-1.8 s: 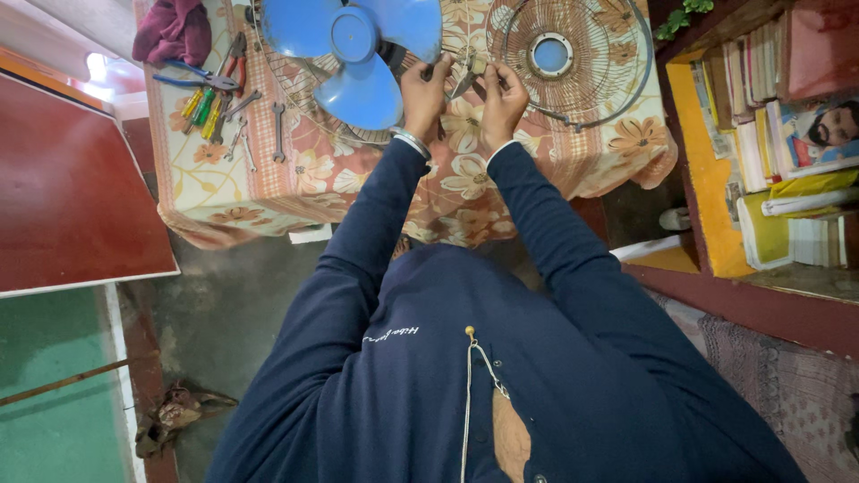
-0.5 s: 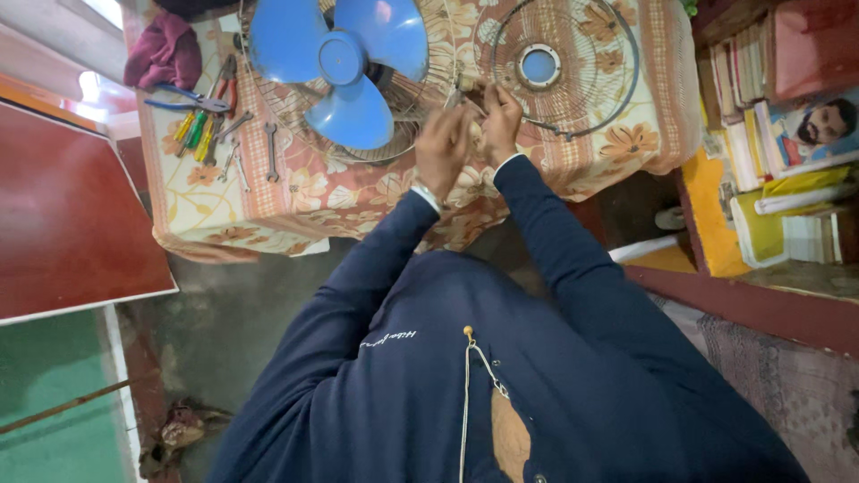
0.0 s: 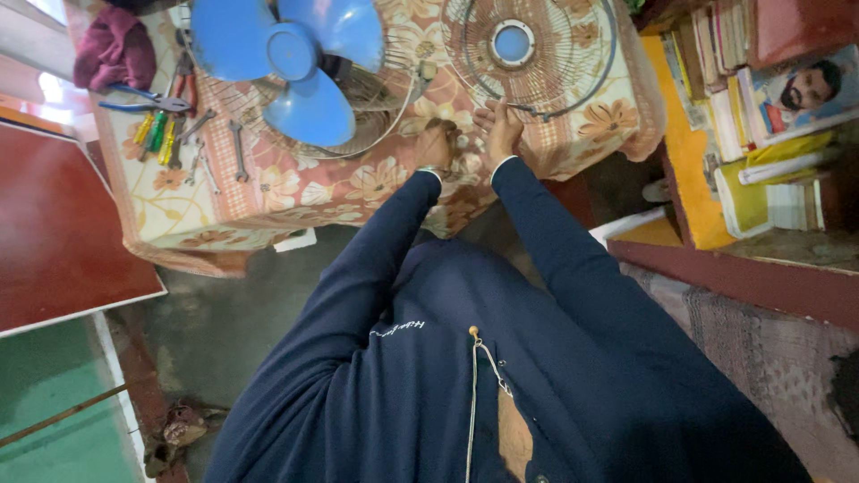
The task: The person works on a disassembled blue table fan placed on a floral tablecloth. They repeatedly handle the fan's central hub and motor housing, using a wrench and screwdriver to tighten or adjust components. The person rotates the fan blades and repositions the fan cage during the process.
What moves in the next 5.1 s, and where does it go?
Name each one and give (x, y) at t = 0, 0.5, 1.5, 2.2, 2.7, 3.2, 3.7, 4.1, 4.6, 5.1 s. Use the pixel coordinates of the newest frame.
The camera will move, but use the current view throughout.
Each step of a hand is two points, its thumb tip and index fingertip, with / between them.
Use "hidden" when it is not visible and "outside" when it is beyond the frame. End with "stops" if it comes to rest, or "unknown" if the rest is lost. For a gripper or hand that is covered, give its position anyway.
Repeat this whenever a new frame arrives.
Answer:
blue table fan with wire rear cage: (293, 56) (293, 56) (283, 74) (293, 75) (292, 71) (296, 75) (295, 75) (304, 73) (323, 74) (331, 85)
left hand: (459, 129)/(455, 126) (441, 137)/(427, 115) (397, 116)/(390, 90) (405, 118)/(401, 78) (403, 116)/(401, 78) (414, 111)/(404, 104) (412, 109)/(398, 115) (421, 111)/(410, 83) (432, 153)/(418, 128) (399, 167)/(394, 148)
right hand: (505, 96)/(487, 101) (505, 111)/(493, 114) (400, 100)/(409, 71) (411, 100)/(417, 76) (408, 98)/(415, 73) (414, 105)/(419, 96) (409, 104)/(422, 102) (418, 102)/(432, 97) (434, 84)/(440, 82) (424, 84)/(474, 33)

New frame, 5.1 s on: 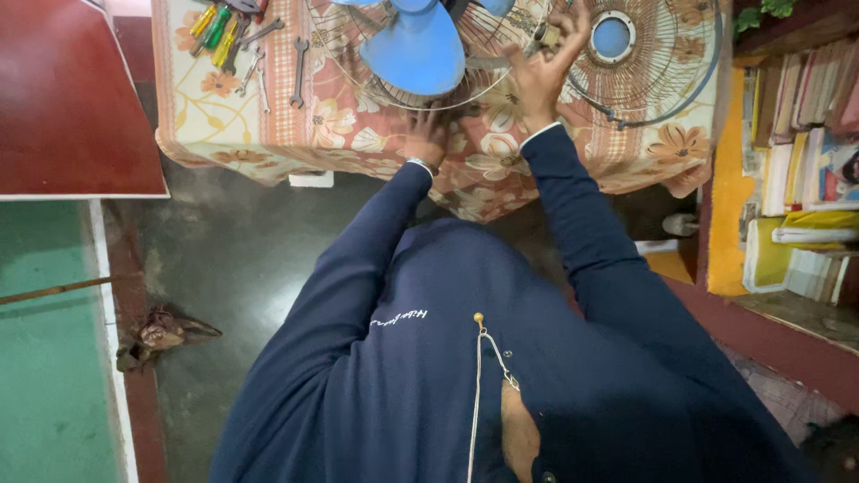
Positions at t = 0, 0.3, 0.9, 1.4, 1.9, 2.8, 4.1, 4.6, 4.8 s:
blue table fan with wire rear cage: (413, 19) (420, 14) (424, 8) (420, 2) (413, 1) outside stops
flat metal hand tool: hidden hidden (453, 140) (483, 58) (495, 48) (512, 34) (505, 39) (493, 50) (494, 54)
left hand: (446, 129)/(447, 107) (444, 129)/(440, 109) (451, 157)/(456, 160) (496, 68)/(495, 95) (512, 58)/(505, 61) (502, 61)/(495, 64) (502, 66)/(493, 70) (504, 73)/(496, 82) (505, 71)/(497, 81)
right hand: (509, 47)/(579, 5) (490, 48)/(589, 12) (503, 44)/(563, 16) (502, 63)/(567, 13) (509, 55)/(558, 14) (506, 57)/(563, 9) (553, 37)/(551, 29) stops

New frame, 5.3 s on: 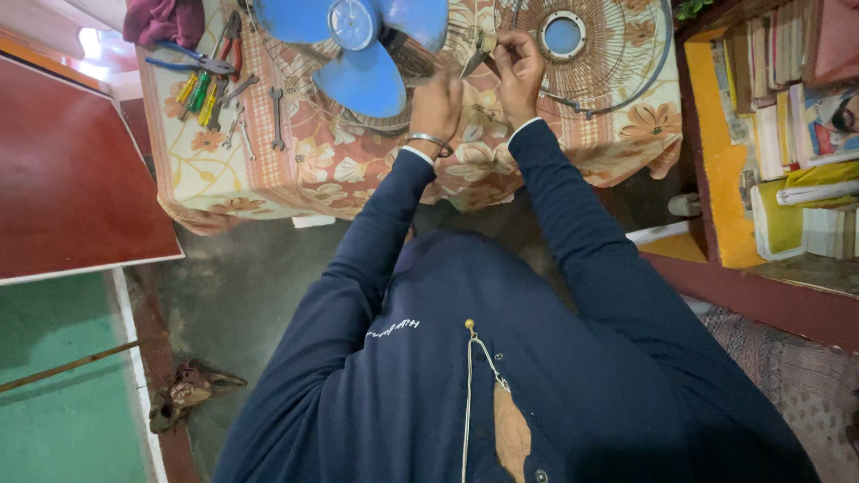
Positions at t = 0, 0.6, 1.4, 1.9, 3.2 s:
flat metal hand tool: (447, 64) (461, 59) (466, 64) (474, 58) (476, 60)
left hand: (463, 81)/(455, 93) (471, 84)/(462, 93) (465, 90)/(466, 77) (472, 85)/(474, 90) (470, 88)/(477, 82)

